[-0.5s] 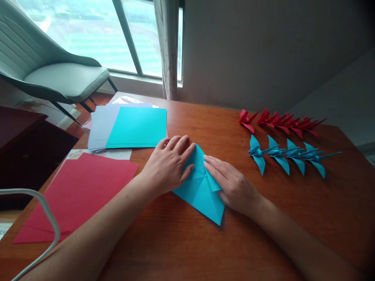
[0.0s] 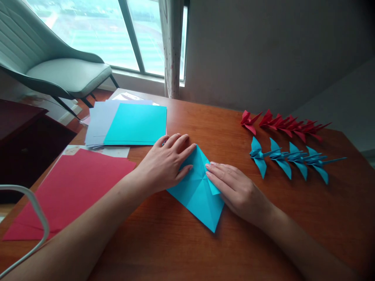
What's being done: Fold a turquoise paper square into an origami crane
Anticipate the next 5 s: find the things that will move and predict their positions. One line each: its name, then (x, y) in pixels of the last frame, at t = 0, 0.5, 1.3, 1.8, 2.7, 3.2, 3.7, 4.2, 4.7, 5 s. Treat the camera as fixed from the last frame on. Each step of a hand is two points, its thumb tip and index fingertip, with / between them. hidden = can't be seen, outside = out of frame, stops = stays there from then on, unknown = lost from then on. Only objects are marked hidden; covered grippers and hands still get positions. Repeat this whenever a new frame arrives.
left hand: (192, 165)/(196, 146) (192, 166)/(196, 146) (193, 163)/(196, 142) (194, 162)/(198, 149) (194, 163)/(199, 148) (194, 164)/(200, 148) (194, 164)/(201, 148) (195, 164)/(200, 148) (200, 184)/(205, 174) (199, 183)/(205, 170)
right hand: (221, 186)/(204, 176) (220, 188)/(204, 177) (226, 171)/(221, 157) (225, 172)/(221, 159) (223, 184)/(210, 171) (217, 186)/(205, 177) (217, 187)/(203, 180) (216, 187)/(202, 180) (216, 187)/(202, 179) (215, 191)/(202, 180)

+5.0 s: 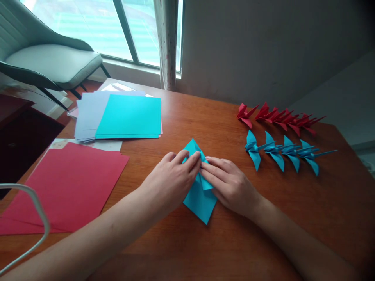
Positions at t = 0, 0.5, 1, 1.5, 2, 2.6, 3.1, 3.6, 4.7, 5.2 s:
creased turquoise paper square: (198, 174) (198, 175) (199, 175) (199, 175) (200, 175) (199, 174) (200, 174) (200, 174) (203, 168) (204, 170)
left hand: (193, 176)/(200, 164) (190, 176)/(201, 162) (189, 175)/(201, 161) (189, 175)/(201, 161) (188, 177)/(199, 162) (189, 175)/(201, 163) (188, 175)/(200, 162) (188, 175)/(200, 163) (194, 163)/(194, 139) (188, 156)/(192, 141)
right hand: (209, 183)/(197, 173) (215, 159)/(210, 156) (203, 157)/(207, 157) (198, 145)/(204, 148) (193, 130)/(197, 133) (205, 157)/(209, 155) (201, 149)/(207, 151) (196, 131)/(201, 136) (218, 155)/(216, 139) (221, 151)/(213, 146)

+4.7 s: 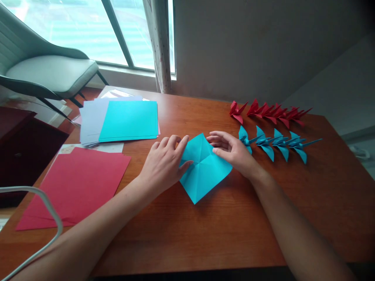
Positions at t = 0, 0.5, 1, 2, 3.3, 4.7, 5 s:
left hand: (190, 159)/(189, 137) (184, 153)/(188, 139) (184, 152)/(186, 140) (186, 162)/(193, 149) (193, 177)/(203, 161) stops
right hand: (211, 150)/(209, 136) (215, 146)/(207, 143) (199, 157)/(198, 149) (202, 156)/(200, 148) (206, 154)/(203, 138) (204, 150)/(201, 136) (203, 149)/(202, 136)

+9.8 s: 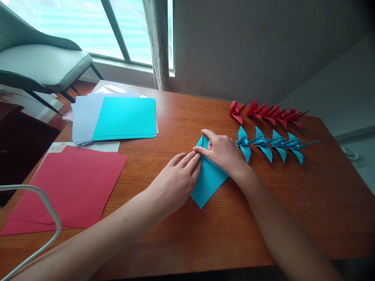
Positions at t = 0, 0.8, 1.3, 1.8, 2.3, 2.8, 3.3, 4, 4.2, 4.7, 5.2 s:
right hand: (196, 146)/(202, 132) (201, 138)/(207, 127) (209, 129)/(210, 122) (195, 147)/(201, 131) (204, 131)/(203, 125) (194, 146)/(201, 128) (192, 151)/(199, 130) (199, 144)/(199, 133) (198, 144)/(199, 130) (192, 152)/(196, 129) (203, 132)/(203, 126)

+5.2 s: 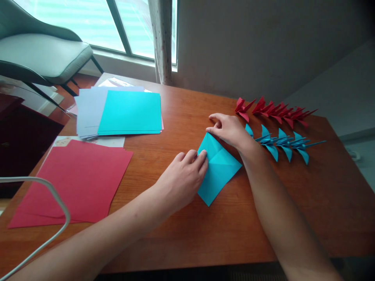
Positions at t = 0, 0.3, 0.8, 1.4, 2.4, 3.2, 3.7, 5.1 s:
creased turquoise paper square: (210, 163) (211, 163) (204, 159) (196, 154) (196, 151) (199, 160) (197, 160) (196, 161)
left hand: (199, 177)/(206, 162) (199, 173)/(207, 160) (190, 145)/(195, 139) (184, 131)/(184, 126) (185, 142)/(189, 132) (195, 156)/(197, 143) (195, 158)/(192, 142) (192, 150)/(189, 136)
right hand: (208, 129)/(209, 122) (218, 127)/(213, 122) (213, 141)/(212, 129) (219, 132)/(215, 128) (219, 133)/(215, 132) (214, 154)/(217, 155) (214, 159)/(204, 149) (212, 163)/(199, 155)

